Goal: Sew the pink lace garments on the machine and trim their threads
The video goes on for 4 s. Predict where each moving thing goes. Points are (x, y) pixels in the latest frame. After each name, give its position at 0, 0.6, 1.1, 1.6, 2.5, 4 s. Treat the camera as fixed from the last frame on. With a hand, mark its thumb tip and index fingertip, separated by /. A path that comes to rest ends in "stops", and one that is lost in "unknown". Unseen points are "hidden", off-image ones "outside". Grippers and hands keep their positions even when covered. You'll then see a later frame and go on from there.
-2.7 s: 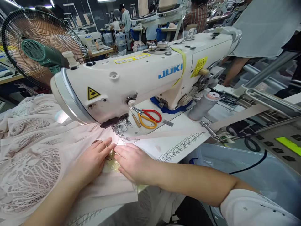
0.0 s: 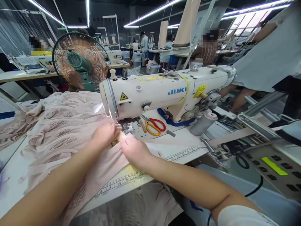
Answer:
pink lace garment: (92, 173) (87, 176) (92, 170) (94, 166) (84, 154) (68, 149)
left hand: (117, 130)/(114, 130) (118, 145)/(122, 139) (119, 142)/(122, 136) (119, 140)/(122, 136) (121, 148)/(124, 146) (81, 163)/(82, 154)
right hand: (125, 148)/(123, 146) (118, 158)/(116, 149) (126, 163)/(121, 151) (126, 162)/(123, 151) (126, 159)/(123, 146) (156, 192)/(150, 183)

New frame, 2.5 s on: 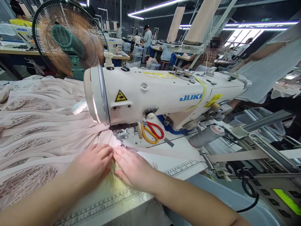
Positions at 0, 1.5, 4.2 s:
pink lace garment: (52, 173) (24, 164) (36, 134)
pink lace garment: hidden outside (35, 190)
left hand: (110, 159)/(113, 155) (52, 178)/(57, 162) unknown
right hand: (113, 173)/(112, 155) (145, 207)/(138, 194) (112, 147)/(112, 151)

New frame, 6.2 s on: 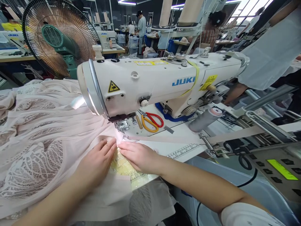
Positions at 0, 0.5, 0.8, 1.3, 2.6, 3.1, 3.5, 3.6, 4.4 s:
pink lace garment: (54, 169) (54, 169) (54, 167) (57, 168) hidden hidden (88, 177) (85, 181) (81, 187)
left hand: (112, 155)/(118, 145) (108, 147)/(116, 143) (108, 146)/(115, 142) (106, 143)/(113, 138) unknown

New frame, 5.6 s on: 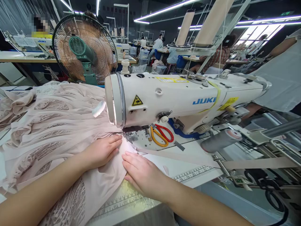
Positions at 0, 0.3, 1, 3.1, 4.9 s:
pink lace garment: (87, 185) (86, 181) (69, 170) hidden (55, 130)
right hand: (125, 177)/(121, 164) (125, 177)/(121, 165) (130, 164)/(127, 161) (126, 163)/(129, 159) outside

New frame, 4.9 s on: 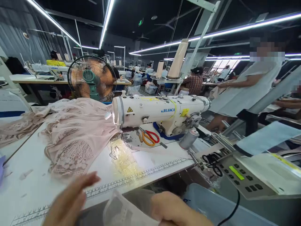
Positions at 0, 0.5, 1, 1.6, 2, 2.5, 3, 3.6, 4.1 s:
pink lace garment: (129, 212) (84, 187) (84, 161) (77, 160) (79, 157) (79, 155) (83, 156) (83, 153) (82, 153)
right hand: outside (129, 162)/(127, 162) (121, 146)/(121, 149) (134, 164)/(129, 161) (133, 165)/(128, 162) (128, 161)/(124, 157) (126, 163)/(123, 160) stops

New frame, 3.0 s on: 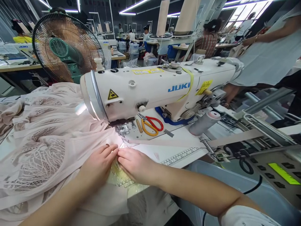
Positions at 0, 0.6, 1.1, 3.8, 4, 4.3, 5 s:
pink lace garment: (56, 169) (56, 166) (56, 165) (88, 177) (83, 184) (80, 187) (84, 181)
left hand: (111, 158)/(119, 151) (112, 153)/(118, 148) (106, 147)/(117, 142) (108, 122)/(105, 123) (109, 143)/(113, 142) (111, 150)/(116, 142) (113, 145)/(116, 139)
right hand: (121, 165)/(117, 161) (122, 164)/(117, 161) (123, 164)/(118, 163) (108, 170)/(104, 155) (109, 170)/(107, 156) (116, 171)/(112, 160) (118, 165)/(113, 158)

